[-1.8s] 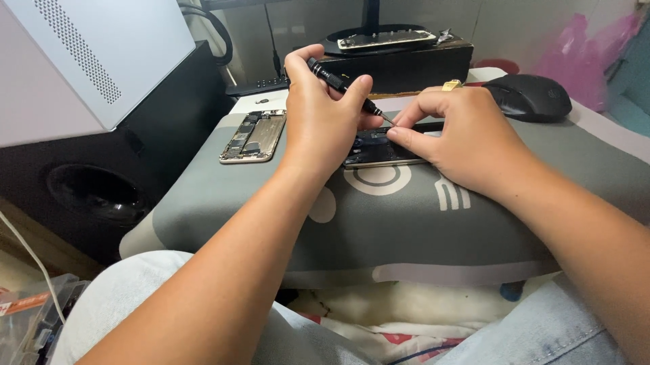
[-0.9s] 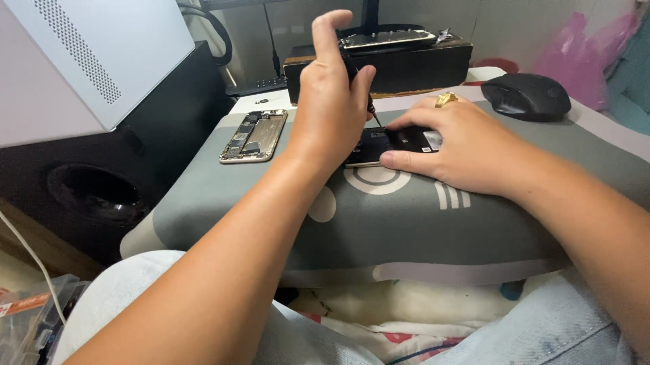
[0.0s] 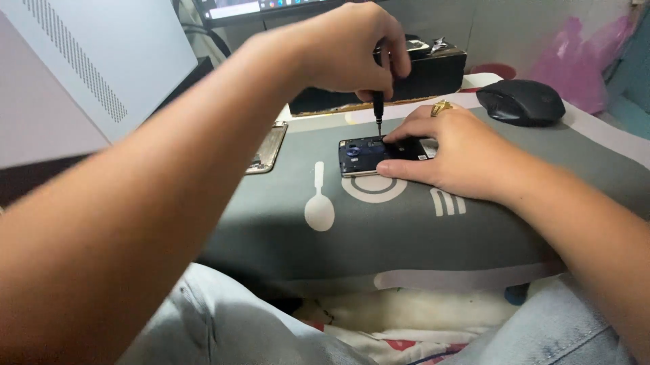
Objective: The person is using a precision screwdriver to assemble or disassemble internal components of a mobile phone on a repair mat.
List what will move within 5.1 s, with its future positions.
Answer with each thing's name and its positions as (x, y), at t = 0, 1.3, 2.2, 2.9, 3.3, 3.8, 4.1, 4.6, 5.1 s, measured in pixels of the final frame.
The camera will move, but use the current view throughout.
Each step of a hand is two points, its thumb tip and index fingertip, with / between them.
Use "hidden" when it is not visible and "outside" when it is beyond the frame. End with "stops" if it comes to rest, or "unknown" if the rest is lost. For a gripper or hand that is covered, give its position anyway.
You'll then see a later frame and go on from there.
black precision screwdriver: (378, 89) (377, 70) (298, 97) (295, 79) (294, 75) (332, 102) (322, 102) (336, 114) (298, 102)
black phone with back cover off: (402, 154) (402, 154) (402, 154) (405, 149) (410, 145) (389, 124) (383, 124) (391, 123) (364, 141)
left hand: (380, 84)/(397, 81) (378, 61)/(394, 87) (278, 73)/(295, 44) (305, 60)/(315, 88) (303, 71)/(315, 90) (365, 108)/(345, 123) (354, 103)/(338, 113) (367, 124)/(347, 133) (305, 104)/(296, 128)
right hand: (381, 168)/(385, 145) (380, 169)/(385, 144) (382, 167)/(385, 145) (389, 170)/(390, 134) (385, 176)/(376, 127) (393, 106)/(374, 87) (404, 103)/(401, 104) (404, 115)/(396, 109) (387, 142)/(383, 121)

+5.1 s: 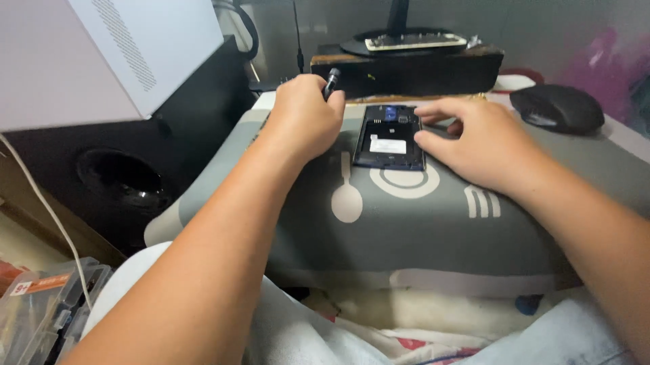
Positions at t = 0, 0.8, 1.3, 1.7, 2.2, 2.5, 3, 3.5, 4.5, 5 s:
black precision screwdriver: (329, 89) (317, 78) (337, 90) (344, 91) (353, 90) (355, 91) (369, 87) (372, 80) (359, 76) (344, 81)
black phone with back cover off: (392, 136) (391, 140) (424, 152) (432, 153) stops
left hand: (337, 92)/(324, 116) (317, 74)/(292, 46) (343, 86)/(342, 48) (354, 77)/(340, 45) (360, 80)/(357, 44) (361, 78)/(360, 38) (373, 84)/(380, 29) (367, 78)/(380, 18) (368, 90)/(349, 13) (357, 82)/(339, 70)
right hand: (419, 138)/(415, 117) (419, 166)/(409, 158) (400, 172)/(392, 130) (397, 177)/(384, 143) stops

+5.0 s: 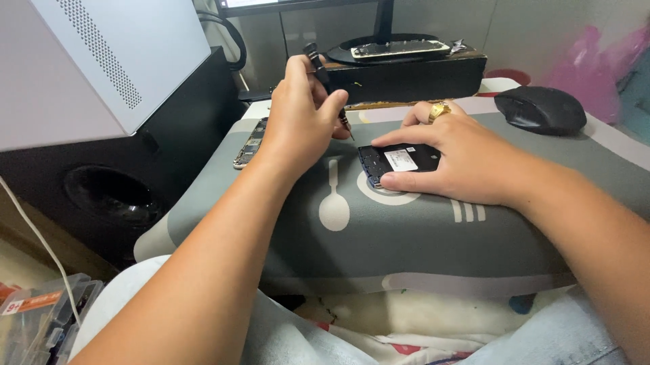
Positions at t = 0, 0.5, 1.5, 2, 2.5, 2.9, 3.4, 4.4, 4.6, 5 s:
black precision screwdriver: (329, 91) (337, 97) (299, 72) (338, 96) (344, 114) (348, 114) (369, 105) (367, 106) (365, 105) (324, 83)
left hand: (342, 92)/(323, 81) (347, 102)/(323, 46) (310, 66)/(295, 68) (349, 99)/(325, 47) (357, 115)/(334, 66) (361, 116)/(341, 61) (380, 116)/(381, 43) (373, 108)/(377, 41) (369, 123)/(370, 40) (336, 85)/(311, 38)
right hand: (382, 185)/(372, 150) (383, 186)/(372, 150) (384, 184)/(373, 149) (384, 175)/(382, 141) stops

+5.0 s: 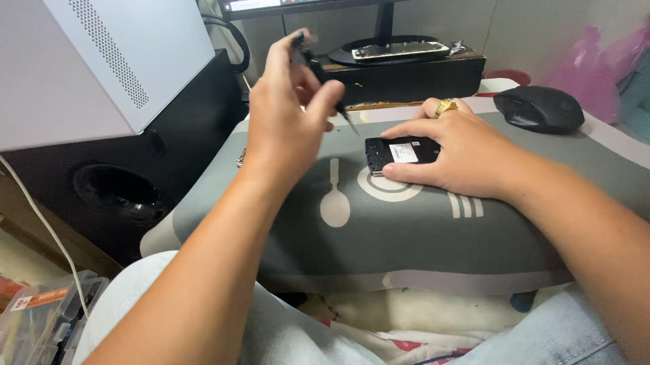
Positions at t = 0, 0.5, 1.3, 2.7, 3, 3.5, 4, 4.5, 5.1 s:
black precision screwdriver: (325, 83) (311, 76) (309, 69) (366, 98) (369, 95) (380, 93) (383, 93) (375, 94) (375, 94)
black phone with back cover off: (420, 152) (420, 152) (456, 175) (405, 164) (414, 161) stops
left hand: (337, 85)/(312, 40) (320, 78)/(307, 79) (316, 66)/(304, 56) (373, 100)/(358, 48) (377, 101)/(370, 39) (384, 104)/(389, 33) (371, 96)/(392, 28) (376, 95)/(385, 33) (372, 91)/(380, 30)
right hand: (385, 173)/(382, 140) (384, 175)/(381, 140) (433, 136)/(425, 121) (397, 196)/(385, 146) (399, 195)/(386, 149) (396, 195)/(388, 149) (396, 194)/(389, 149) (475, 291)/(477, 322) (428, 224)/(429, 225)

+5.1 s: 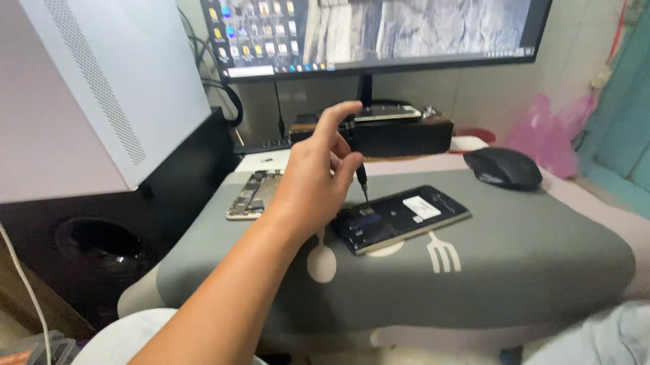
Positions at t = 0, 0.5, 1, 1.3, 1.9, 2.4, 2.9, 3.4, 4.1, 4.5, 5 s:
black precision screwdriver: (357, 160) (358, 163) (361, 161) (365, 158) (364, 161) (320, 141) (289, 140) (288, 138) (323, 161) (339, 159) (340, 158)
left hand: (355, 157)/(360, 108) (360, 161)/(361, 110) (362, 165)/(368, 111) (365, 168)/(373, 108) (368, 174)/(371, 111) (333, 152)/(313, 108) (301, 149)/(288, 147) (299, 143)/(286, 128) (331, 166)/(311, 117) (346, 171)/(345, 112) (340, 165)/(343, 109)

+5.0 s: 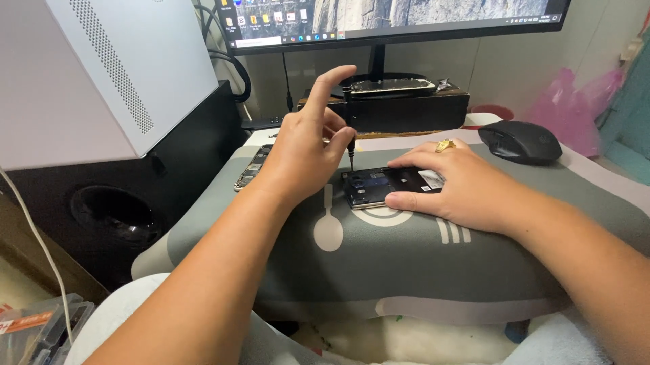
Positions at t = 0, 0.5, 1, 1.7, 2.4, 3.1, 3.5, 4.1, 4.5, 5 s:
black precision screwdriver: (348, 124) (347, 124) (347, 124) (315, 104) (283, 111) (269, 129) (263, 101) (322, 125) (324, 124) (339, 122)
opened silver phone chassis: (254, 167) (254, 167) (254, 167) (254, 167) (254, 167) (275, 168) (243, 171) stops
left hand: (349, 131)/(353, 71) (347, 136)/(350, 72) (350, 134)/(348, 72) (326, 122)/(295, 58) (291, 114)/(277, 109) (294, 154)/(265, 159) (272, 107)/(268, 127) (328, 123)/(311, 99) (330, 128)/(313, 80) (346, 128)/(344, 76)

